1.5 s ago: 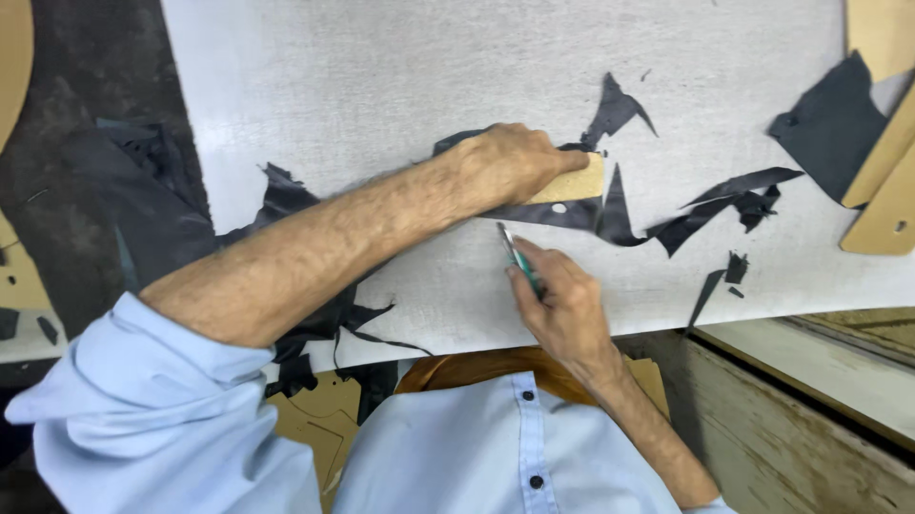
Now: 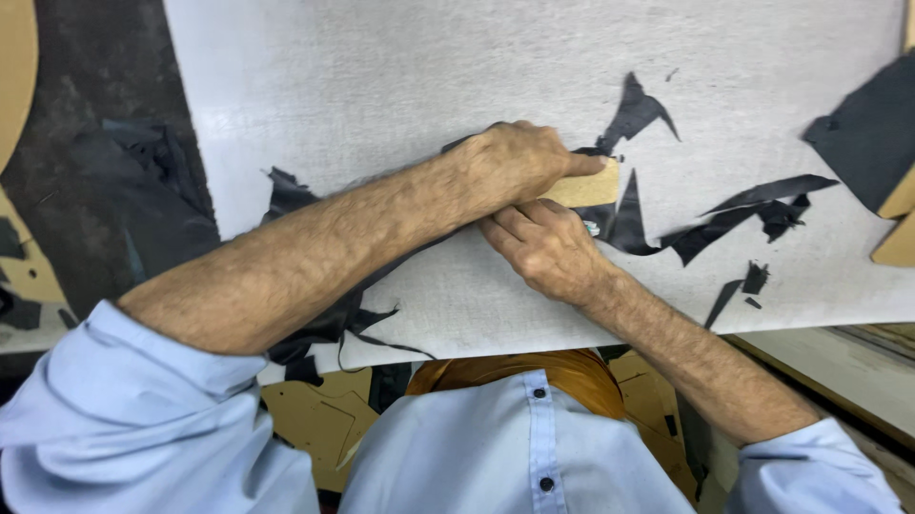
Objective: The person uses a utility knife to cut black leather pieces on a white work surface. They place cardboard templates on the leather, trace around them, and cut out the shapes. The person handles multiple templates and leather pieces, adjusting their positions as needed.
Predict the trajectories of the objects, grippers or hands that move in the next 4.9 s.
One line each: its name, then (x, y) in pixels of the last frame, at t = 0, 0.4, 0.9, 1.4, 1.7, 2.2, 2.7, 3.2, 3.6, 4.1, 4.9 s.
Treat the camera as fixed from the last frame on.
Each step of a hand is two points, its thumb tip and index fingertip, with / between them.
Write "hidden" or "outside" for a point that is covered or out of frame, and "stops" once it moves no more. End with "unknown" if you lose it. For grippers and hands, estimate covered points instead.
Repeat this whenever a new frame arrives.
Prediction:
green-handled utility knife: (589, 227) (785, 209) (615, 174) (655, 320) (588, 270) (640, 244) (722, 217) (715, 214) (772, 184) (561, 202) (611, 285)
small rectangular cardboard template: (578, 186) (541, 177) (556, 231) (569, 253) (545, 249) (580, 239) (666, 206) (656, 213) (686, 201) (650, 217) (650, 217)
long black leather remnant: (293, 200) (370, 242) (370, 242) (370, 242) (370, 242) (370, 242) (370, 242) (370, 242) (370, 242) (404, 205) (498, 200)
rectangular black leather strip: hidden hidden (523, 172) (598, 319) (412, 359) (175, 188) (158, 196) (148, 202) (138, 215) stops
left hand: (534, 187)/(599, 170) (529, 188)/(580, 155) (575, 286)/(584, 252) (590, 350)/(566, 308) (390, 340)/(385, 331) (226, 205)/(124, 171) (79, 162)/(77, 163) (152, 230)/(146, 220) (272, 271)/(240, 249) (342, 244)/(344, 215) (371, 244)/(386, 227)
right hand: (507, 227)/(497, 218) (758, 206)/(772, 193) (586, 182)/(612, 153) (627, 302)/(623, 290) (554, 255)/(566, 214) (599, 245)/(620, 226) (682, 195)/(703, 200) (675, 200)/(693, 202) (716, 176)/(739, 168) (523, 189)/(534, 194) (586, 271)/(606, 252)

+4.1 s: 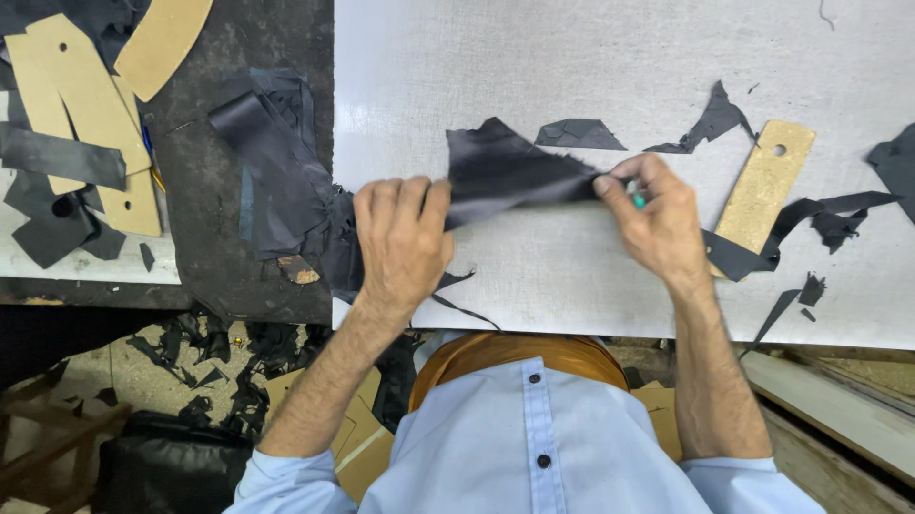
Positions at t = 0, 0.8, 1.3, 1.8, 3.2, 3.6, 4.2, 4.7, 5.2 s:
green-handled utility knife: (636, 196) (670, 284) (674, 241) (700, 262) (914, 225) (904, 160) (803, 274) (844, 279) (809, 295)
small rectangular cardboard template: (762, 194) (762, 194) (762, 194) (734, 190) (794, 245) (794, 245) (794, 245) (843, 233) (809, 230)
long black leather remnant: (508, 171) (583, 183) (578, 188) (575, 183) (655, 160) (661, 158) (649, 166) (644, 180) (633, 209)
black leather piece with rounded end: (898, 164) (898, 164) (898, 164) (898, 164) outside (894, 163) (770, 271) stops
three-pointed leather scrap: (715, 119) (715, 119) (715, 119) (715, 119) (688, 112) (690, 111) hidden hidden hidden
twisted narrow leather offcut: (836, 217) (836, 217) (836, 217) (836, 217) (836, 217) (836, 217) (836, 217) (836, 217) (780, 301)
left hand: (433, 208)/(446, 178) (451, 216)/(469, 201) (542, 279)/(531, 216) (635, 331)/(632, 241) (684, 176)/(668, 105) (678, 172)/(665, 108) (654, 173)/(657, 127) (648, 183)/(642, 170) (609, 193)/(616, 172)
right hand: (602, 181)/(610, 188) (647, 269)/(667, 254) (650, 214)/(658, 184) (694, 251)/(706, 211) (867, 220)/outside (868, 155)/(869, 148) (774, 249)/(794, 225) (808, 261)/(808, 264) (780, 287)/(773, 282)

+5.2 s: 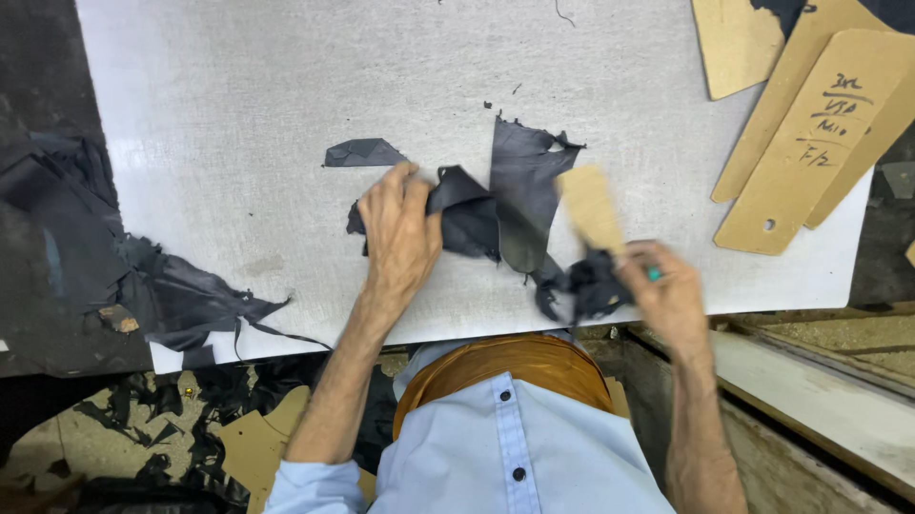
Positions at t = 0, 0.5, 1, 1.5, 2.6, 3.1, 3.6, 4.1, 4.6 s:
green-handled utility knife: (652, 273) (723, 130) (519, 68) (656, 148) (520, 181) (626, 150) (568, 216) (471, 171) (750, 150)
small rectangular cardboard template: (593, 214) (658, 97) (412, 81) (549, 141) (562, 197) stops
long black leather remnant: (457, 214) (546, 351) (510, 340) hidden hidden hidden hidden hidden hidden
ragged black leather piece with thin tails: (193, 303) (193, 303) (177, 294) (184, 295) (431, 186) (529, 159) (387, 160) (388, 155) (563, 94)
left hand: (432, 203)/(428, 182) (542, 354)/(545, 325) (275, 287)/(236, 274) (237, 290)/(182, 288) (400, 279)/(387, 279) (474, 232)/(473, 230) (297, 256)/(285, 224) (366, 157)/(329, 145) (476, 114)/(453, 98)
right hand: (625, 269)/(622, 264) (676, 132)/(684, 122) (484, 93)/(484, 82) (615, 166)/(616, 163) (492, 172)/(499, 175) (592, 122)/(593, 107) (543, 197)/(558, 170) (449, 170)/(463, 172) (700, 94)/(702, 72)

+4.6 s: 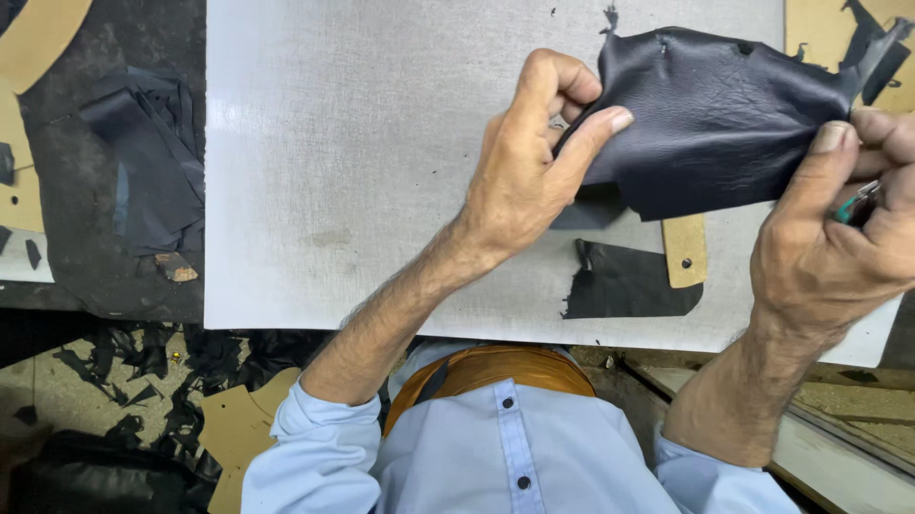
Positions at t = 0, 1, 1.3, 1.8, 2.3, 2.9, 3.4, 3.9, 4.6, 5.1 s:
green-handled utility knife: (852, 206) (718, 265) (721, 299) (790, 293) (575, 186) (593, 231) (442, 154) (554, 184) (424, 246) (400, 241)
small rectangular cardboard template: (685, 247) (685, 247) (668, 208) (647, 176) (424, 170) (439, 170) (401, 169) (419, 173) (468, 176) (472, 186)
ragged black leather piece with thin tails: (715, 126) (457, 173) (475, 170) (470, 170) (466, 151) (469, 151) (475, 139) (480, 162) (460, 234) (480, 244)
left hand: (594, 129)/(574, 110) (571, 257)/(525, 164) (467, 224)/(400, 152) (424, 267)/(374, 214) (498, 283)/(466, 201) (512, 291)/(483, 201) (525, 292)/(492, 203) (523, 306)/(491, 214) (471, 173)/(502, 173) (457, 196)/(523, 193)
right hand: (811, 147)/(817, 128) (693, 256)/(726, 248) (683, 284)/(718, 283) (749, 240)/(761, 238) (554, 171)/(561, 158) (584, 229)/(595, 212) (452, 159)/(447, 143) (483, 181)/(468, 160) (426, 258)/(433, 234) (399, 264)/(406, 245)

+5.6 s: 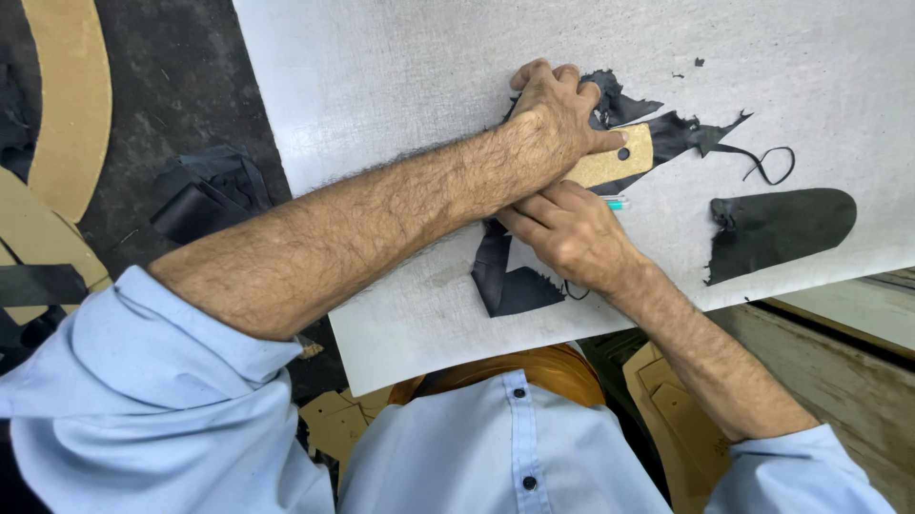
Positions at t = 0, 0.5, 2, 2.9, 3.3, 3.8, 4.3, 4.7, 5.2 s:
green-handled utility knife: (612, 204) (840, 153) (695, 187) hidden hidden (714, 271) outside outside (892, 93)
small rectangular cardboard template: (603, 160) (575, 166) (605, 251) (605, 251) (592, 253) (577, 253) (909, 203) (754, 177) (839, 66)
ragged black leather piece with thin tails: (508, 278) (526, 223) (549, 221) (549, 221) (549, 221) (513, 209) (507, 204) (561, 212) (582, 354)
rectangular black leather strip: hidden hidden (576, 185) (219, 244) (242, 239) stops
black leather piece with rounded end: (779, 231) (779, 231) (779, 231) (779, 231) (779, 231) (779, 231) (779, 231) (749, 234) (665, 305)
jagged leather scrap with holes: (618, 100) (618, 100) (618, 100) (618, 100) (618, 100) (618, 100) (585, 113) (619, 156) hidden
left hand: (526, 185)/(617, 144) (502, 193)/(592, 150) (583, 255)/(564, 191) (278, 296)/(238, 273) (464, 289)/(442, 256) (485, 275)/(469, 260) (508, 155)/(464, 107) (557, 202)/(553, 198) (569, 282)/(555, 244)
right hand: (522, 226)/(504, 212) (723, 170)/(704, 157) (637, 198)/(652, 183) (249, 185)/(211, 151) (607, 279)/(618, 248) (597, 270)/(602, 221) (883, 225)/(904, 209) (755, 239)/(748, 223) (831, 90)/(848, 62)

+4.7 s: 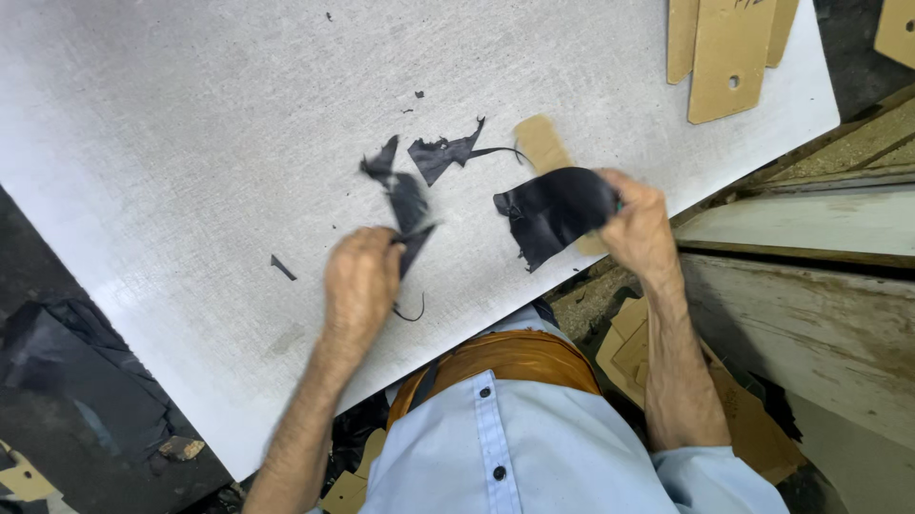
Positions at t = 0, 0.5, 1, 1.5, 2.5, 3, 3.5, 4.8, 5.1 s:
green-handled utility knife: (686, 116) (628, 52) (589, 207) (554, 270) outside hidden hidden (665, 77) (665, 7)
small rectangular cardboard template: (550, 160) (571, 48) (535, 211) (527, 289) (702, 107) stops
ragged black leather piece with thin tails: (410, 246) (451, 370) hidden hidden hidden hidden hidden hidden hidden
black leather piece with rounded end: (558, 211) (513, 299) hidden hidden hidden hidden hidden hidden hidden
large wrinkled black leather piece: hidden hidden hidden outside outside outside hidden (518, 108) (430, 15)
left hand: (394, 240)/(392, 237) (420, 307)/(391, 279) (464, 305)/(404, 246) (499, 369)/(480, 346) (493, 334)/(477, 331) (488, 346)/(477, 340) (455, 358)/(453, 347) (385, 119)/(375, 129) (268, 141)/(258, 143)
right hand: (585, 210)/(578, 198) (580, 67)/(586, 40) (567, 224)/(553, 203) (543, 289)/(539, 283) outside outside unknown

